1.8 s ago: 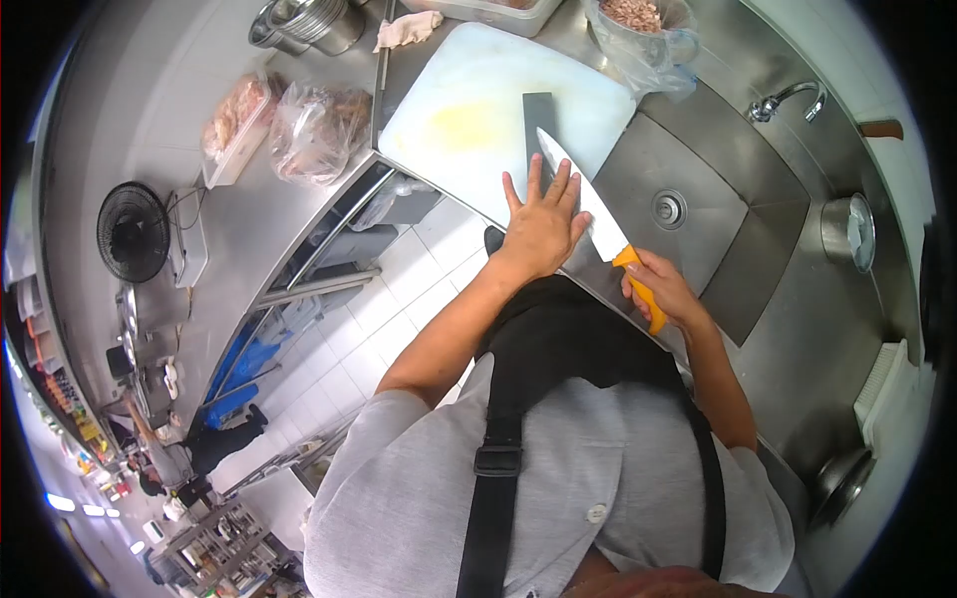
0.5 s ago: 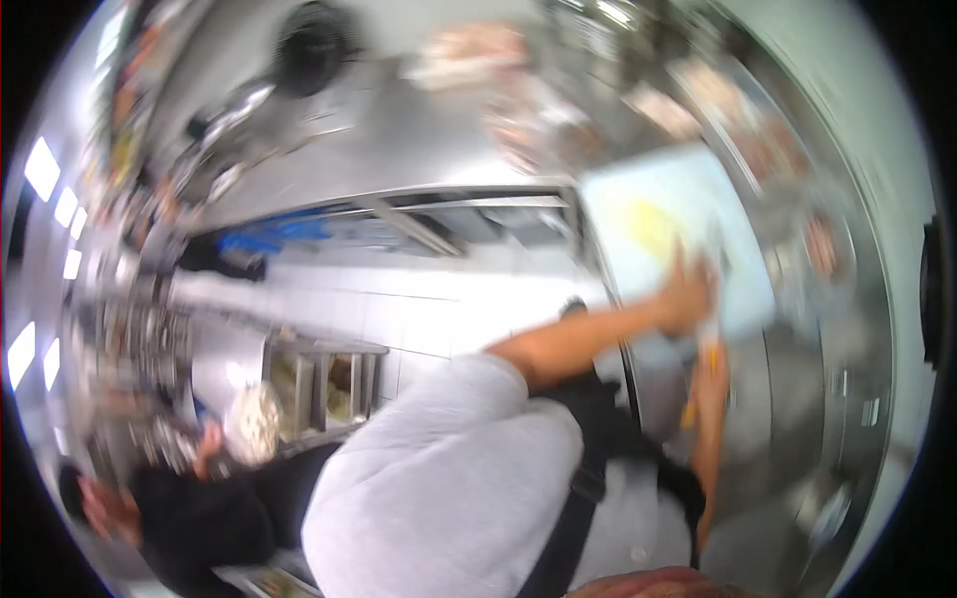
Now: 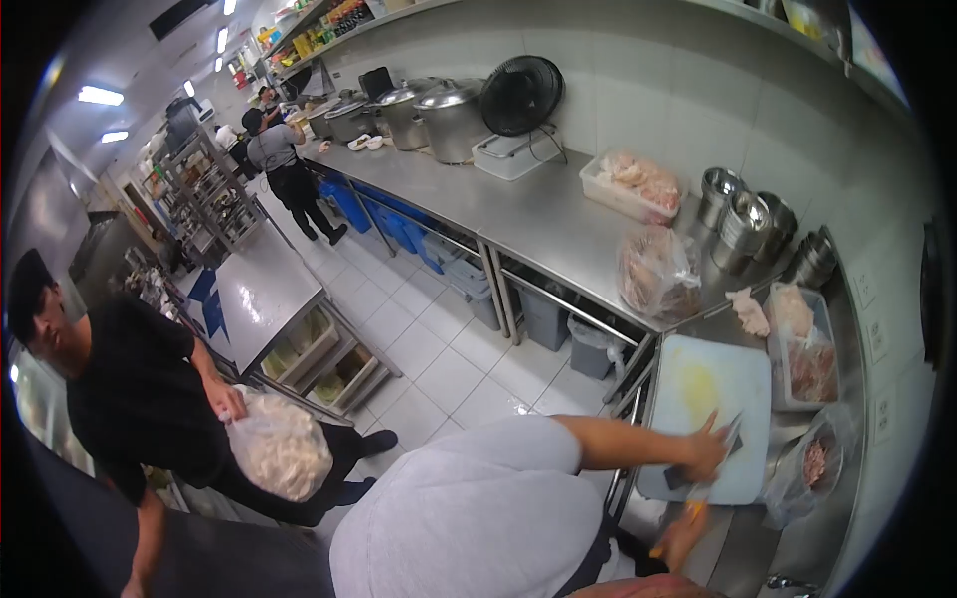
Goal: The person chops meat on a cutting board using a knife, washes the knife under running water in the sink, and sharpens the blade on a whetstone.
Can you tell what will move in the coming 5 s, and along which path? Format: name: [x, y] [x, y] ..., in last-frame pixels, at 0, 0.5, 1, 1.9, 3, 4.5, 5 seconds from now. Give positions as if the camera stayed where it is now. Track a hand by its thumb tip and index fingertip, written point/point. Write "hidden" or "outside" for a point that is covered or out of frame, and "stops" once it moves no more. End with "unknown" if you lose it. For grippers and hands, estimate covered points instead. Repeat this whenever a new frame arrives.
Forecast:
chef's knife with yellow handle: [703, 486] [694, 486] [691, 496] [678, 511] [719, 466] [728, 453] [668, 525]
left hand: [710, 481]/[718, 459] [693, 492]/[706, 469] [695, 492]/[713, 460] [684, 505]/[701, 482] [709, 457]/[723, 435] [728, 443]/[740, 419] [676, 516]/[703, 490]
right hand: [690, 510]/[705, 499] [680, 510]/[692, 498] [682, 512]/[694, 502] [668, 529]/[680, 521] [691, 500]/[711, 481] [704, 486]/[723, 465] [650, 554]/[650, 544]

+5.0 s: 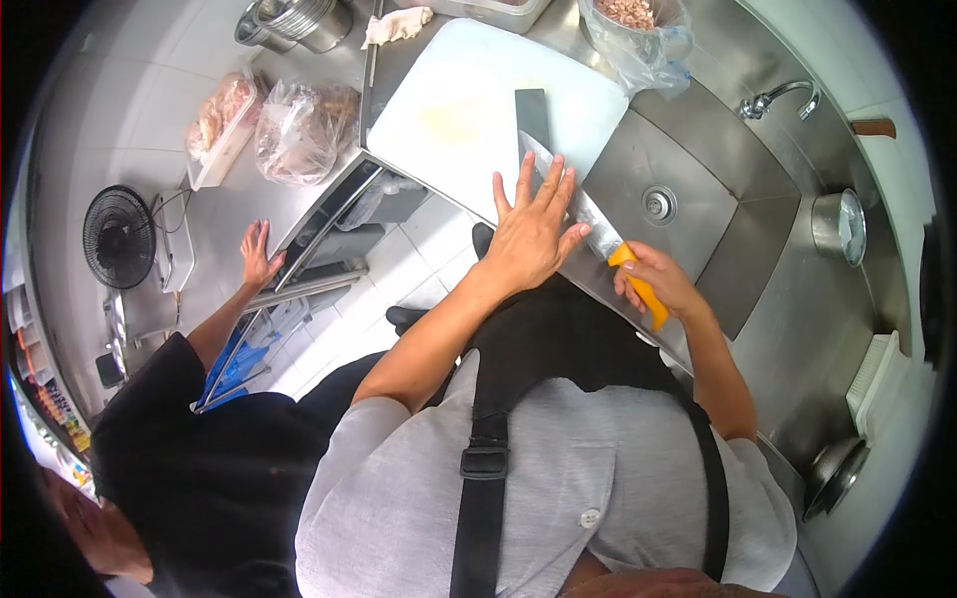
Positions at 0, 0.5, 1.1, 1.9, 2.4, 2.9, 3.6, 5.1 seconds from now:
chef's knife with yellow handle: [597, 227] [573, 187] [569, 169] [581, 211] [567, 200] [562, 189] [541, 126] [546, 143]
left hand: [583, 227]/[567, 176] [567, 178]/[543, 137] [543, 147]/[527, 116] [553, 188]/[529, 141] [555, 183]/[536, 141] [538, 170]/[530, 137] [523, 109]/[517, 83] [524, 136]/[514, 106]
right hand: [622, 266]/[610, 256] [593, 224]/[590, 191] [581, 194]/[585, 165] [601, 234]/[600, 204] [581, 221]/[583, 192] [574, 207]/[579, 182] [550, 155]/[561, 150] [554, 175]/[560, 144]

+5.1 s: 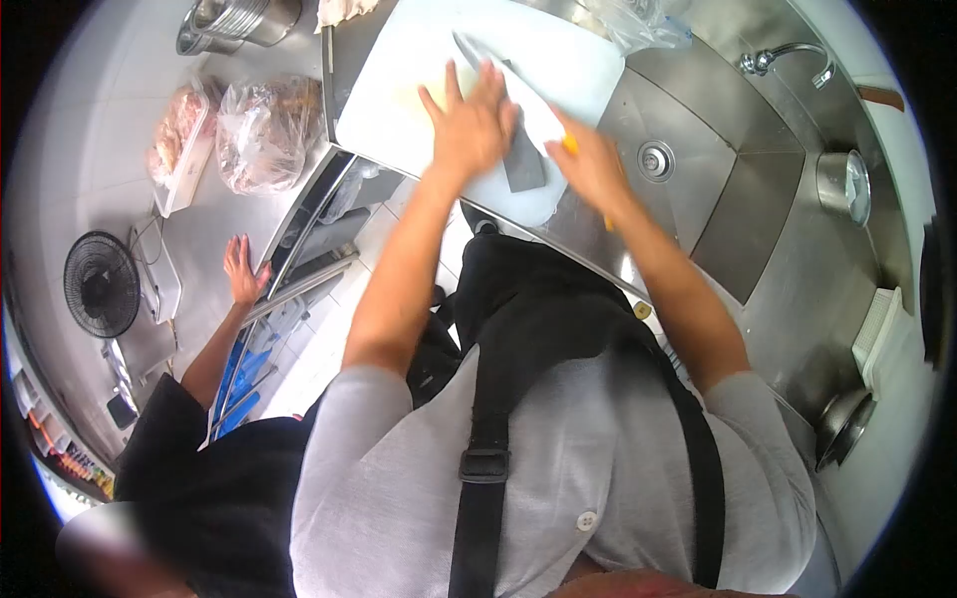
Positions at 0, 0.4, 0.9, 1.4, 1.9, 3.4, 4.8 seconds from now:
chef's knife with yellow handle: [540, 117] [524, 84] [524, 95] [516, 24] [516, 100] [573, 166] [517, 83]
left hand: [514, 111]/[498, 77] [504, 79]/[486, 51] [504, 92]/[488, 62] [421, 35]/[404, 24] [428, 48]/[465, 52] [554, 156]/[524, 112] [503, 77]/[487, 48]
right hand: [553, 152]/[555, 115] [535, 115]/[540, 80] [536, 129]/[543, 98] [525, 47]/[540, 37] [533, 121]/[528, 124] [583, 186]/[576, 144] [530, 113]/[526, 74]

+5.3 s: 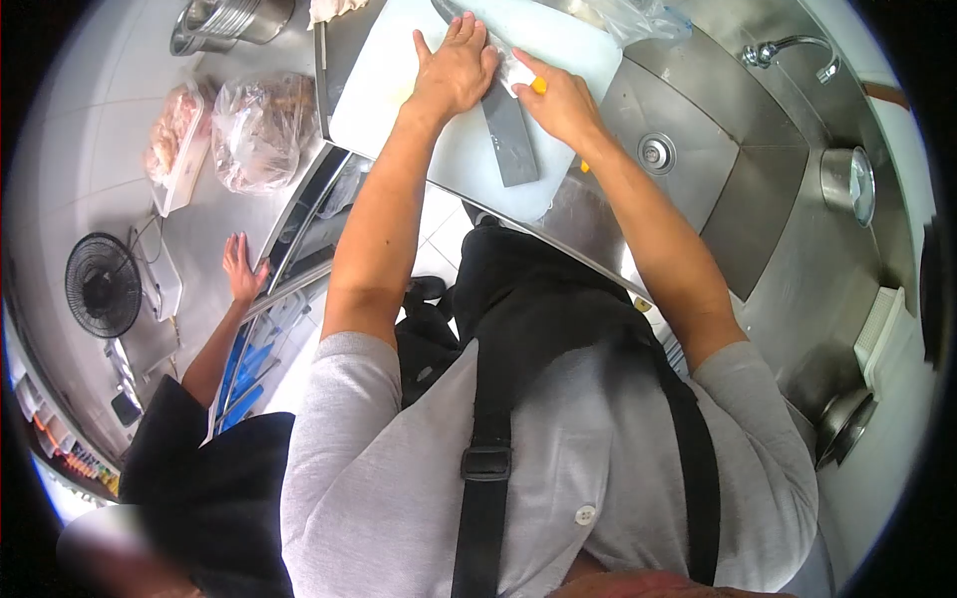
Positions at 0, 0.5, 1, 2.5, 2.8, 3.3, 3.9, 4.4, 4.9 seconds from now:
chef's knife with yellow handle: [514, 70] [508, 68] [524, 86] [521, 85] [550, 150] [508, 54] [572, 160] [573, 158] [563, 123]
left hand: [497, 63]/[482, 28] [494, 66]/[482, 30] [506, 94]/[495, 56] [512, 92]/[493, 55] [539, 158]/[520, 114] [471, 59]/[452, 29] [516, 144]/[499, 103] [541, 149]/[516, 105] [513, 117]/[482, 82]
right hand: [528, 107]/[527, 69] [515, 97]/[517, 61] [527, 116]/[529, 74] [524, 110]/[525, 70] [555, 173]/[554, 129] [543, 96]/[525, 61] [589, 202]/[574, 162] [609, 216]/[593, 174] [583, 172]/[567, 140]

